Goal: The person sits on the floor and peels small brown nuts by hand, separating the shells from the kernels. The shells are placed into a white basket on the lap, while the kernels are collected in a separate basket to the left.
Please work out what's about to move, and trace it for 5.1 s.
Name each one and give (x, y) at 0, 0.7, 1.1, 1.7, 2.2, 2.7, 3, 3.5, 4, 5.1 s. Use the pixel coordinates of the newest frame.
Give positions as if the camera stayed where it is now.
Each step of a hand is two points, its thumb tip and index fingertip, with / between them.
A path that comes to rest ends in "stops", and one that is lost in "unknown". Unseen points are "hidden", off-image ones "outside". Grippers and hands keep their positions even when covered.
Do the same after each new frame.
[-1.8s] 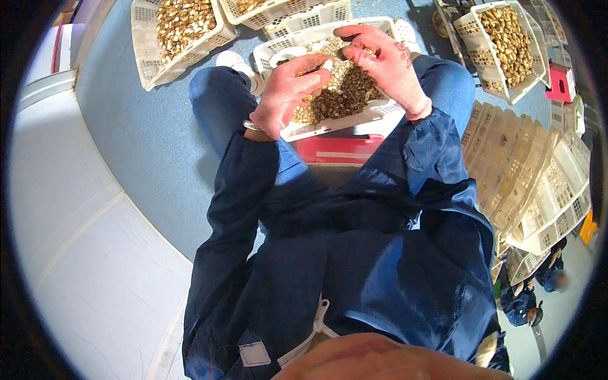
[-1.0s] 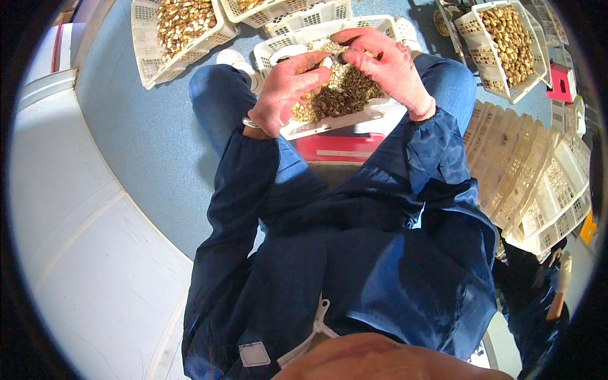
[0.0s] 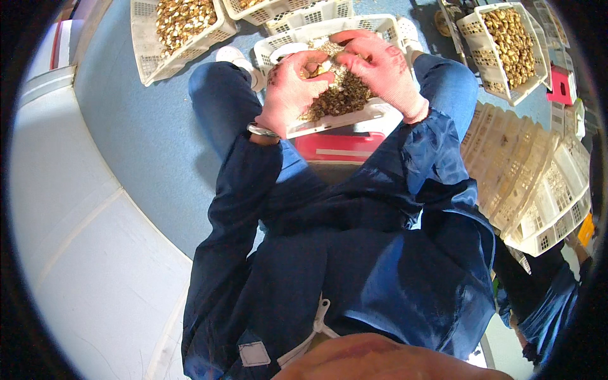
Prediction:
small brown nut: hidden hidden hidden (193, 16) (315, 40) (321, 41) (318, 45) (326, 58) (323, 61) (316, 63)
small brown nut: hidden hidden hidden (199, 37) (300, 79) hidden hidden hidden hidden hidden
left hand: (332, 80)/(327, 59) (322, 76)/(317, 57) (318, 74)/(320, 55) (170, 5)/(191, 3) (314, 62)/(318, 37) (312, 38)/(318, 32) (318, 45)/(320, 40) (326, 65)/(330, 51) (327, 69)/(328, 52) (324, 71)/(318, 54)
right hand: (342, 63)/(343, 58) (337, 65)/(339, 60) (338, 58)/(340, 57) (351, 49)/(359, 58) (336, 49)/(333, 45) (346, 44)/(344, 52) (347, 47)/(341, 54) (344, 53)/(343, 51) (345, 55)/(344, 55) (338, 57)/(338, 54)

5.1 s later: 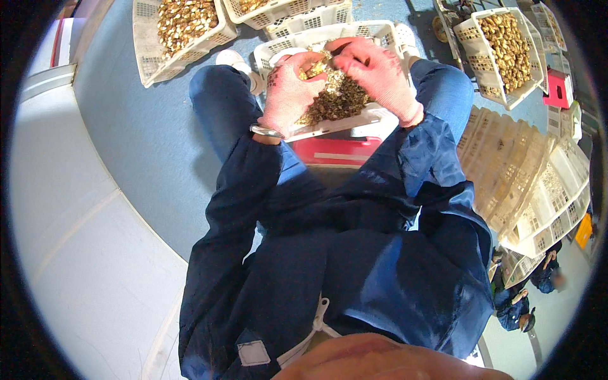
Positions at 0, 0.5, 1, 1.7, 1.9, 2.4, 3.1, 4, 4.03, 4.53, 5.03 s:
small metal peeling blade: (332, 60) (344, 50) (341, 53) (334, 58) (326, 62) (333, 59) (336, 59) (339, 56) (335, 58) (340, 54) (351, 51)
left hand: (326, 75)/(321, 58) (324, 66)/(324, 56) (324, 68)/(323, 58) (322, 73)/(316, 50) (321, 72)/(317, 49) (329, 72)/(330, 62) (325, 73)/(323, 61) (319, 70)/(314, 53) (320, 70)/(314, 54) (317, 71)/(311, 58) (220, 8)/outside
right hand: (340, 62)/(340, 58) (347, 54)/(346, 52) (347, 54)/(348, 52) (339, 61)/(342, 59) (335, 65)/(338, 63) (339, 56)/(336, 57) (341, 62)/(341, 60) (344, 56)/(342, 56) (343, 58)/(341, 57) (343, 56)/(342, 58) (358, 49)/(357, 56)

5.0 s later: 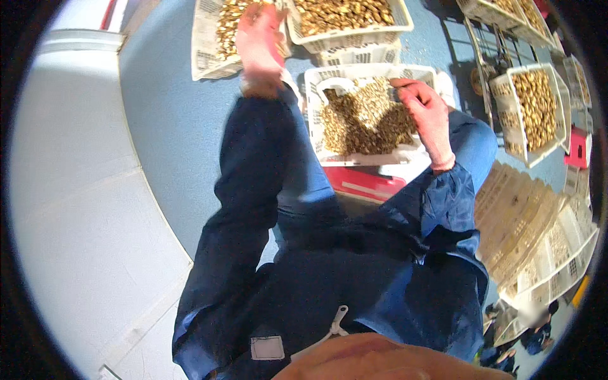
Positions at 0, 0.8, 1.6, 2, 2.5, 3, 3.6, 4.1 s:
small metal peeling blade: (394, 94) (384, 92) (389, 90) (379, 96) (381, 92) (382, 95) (386, 91) (377, 98)
left hand: (284, 28)/(274, 14) (364, 85)/(369, 77) (368, 97)/(369, 84) (369, 100)/(369, 84) (368, 104)/(369, 85) (360, 91)/(368, 84) (364, 98)/(368, 88) (366, 105)/(368, 86)
right hand: (400, 94)/(399, 100) (392, 94)/(388, 91) (392, 93)/(391, 93) (389, 97)/(386, 92) (388, 95)/(387, 95) (387, 95)/(384, 88) (388, 94)/(390, 95) (385, 99)/(385, 99)

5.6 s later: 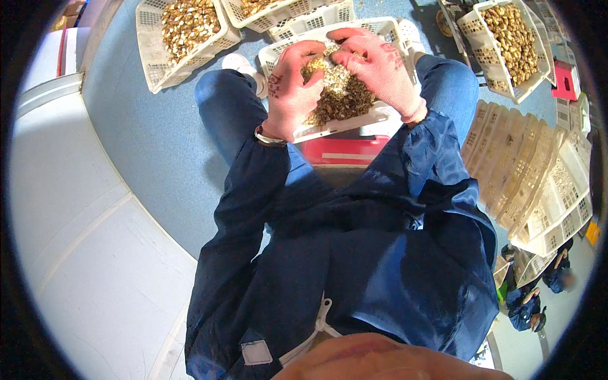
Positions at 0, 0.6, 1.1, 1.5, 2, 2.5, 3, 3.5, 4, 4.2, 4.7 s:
left hand: (321, 74)/(318, 49) (319, 75)/(320, 52) (319, 72)/(317, 52) (317, 72)/(314, 50) (318, 75)/(311, 46) (315, 73)/(308, 45) (317, 77)/(311, 48) (313, 68)/(314, 48) (314, 63)/(323, 53) (309, 56)/(324, 53) (313, 62)/(327, 53)
right hand: (340, 58)/(342, 55) (336, 60)/(339, 56) (335, 61)/(337, 55) (336, 56)/(338, 53) (335, 61)/(337, 54) (331, 61)/(330, 57) (338, 57)/(340, 52) (347, 48)/(344, 45) (335, 59)/(338, 58) (340, 59)/(340, 54) (344, 49)/(344, 48)

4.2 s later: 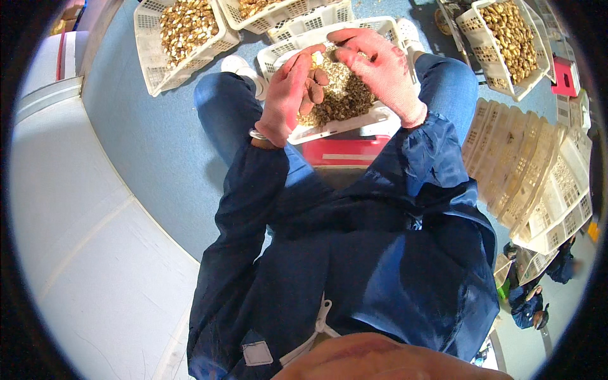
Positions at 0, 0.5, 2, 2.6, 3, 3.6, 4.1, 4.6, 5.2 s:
small metal peeling blade: (333, 54) (337, 51) (322, 63) (320, 63) (322, 64) (363, 46) (322, 77) (332, 57) (347, 49)
small brown nut: (316, 59) (320, 62) (314, 61) (314, 61) (314, 62) (234, 18) hidden hidden hidden
small brown nut: hidden hidden hidden hidden hidden hidden (281, 55) (318, 49) (327, 64)
left hand: (306, 57)/(322, 54) (311, 63)/(325, 53) (308, 61)/(316, 62) (304, 55)/(316, 68) (303, 57)/(313, 72) (240, 31)/(236, 17) (253, 28)/(267, 19) (312, 50)/(316, 29) (312, 57)/(326, 49)
right hand: (338, 59)/(338, 54) (342, 50)/(342, 48) (332, 66)/(327, 62) (330, 64)/(330, 61) (330, 64)/(329, 60) (368, 43)/(370, 52) (331, 73)/(328, 74) (342, 55)/(340, 58) (354, 50)/(350, 46)

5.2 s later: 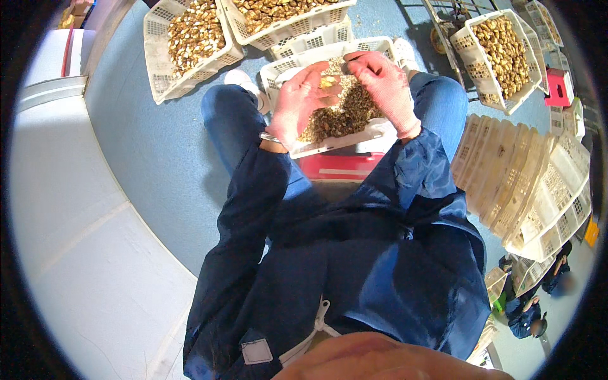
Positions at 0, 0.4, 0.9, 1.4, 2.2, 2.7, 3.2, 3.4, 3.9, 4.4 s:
small metal peeling blade: (347, 67) (346, 70) (333, 82) (338, 80) (341, 76) (339, 77) (343, 73) (339, 77) stops
left hand: (315, 74)/(328, 67) (308, 75)/(330, 63) (308, 77)/(320, 66) (322, 86)/(329, 71) (325, 89)/(327, 79) (326, 94)/(324, 81) (322, 95)/(320, 78) (322, 95)/(320, 78) (326, 95)/(322, 81) (314, 85)/(324, 73)
right hand: (353, 69)/(350, 65) (351, 68)/(351, 68) (341, 79)/(341, 81) (345, 81)/(346, 80) (345, 79)/(346, 77) (343, 81)/(348, 81) (344, 78)/(349, 79) (345, 78)/(348, 78) (345, 78)/(348, 77) (342, 77)/(342, 74)

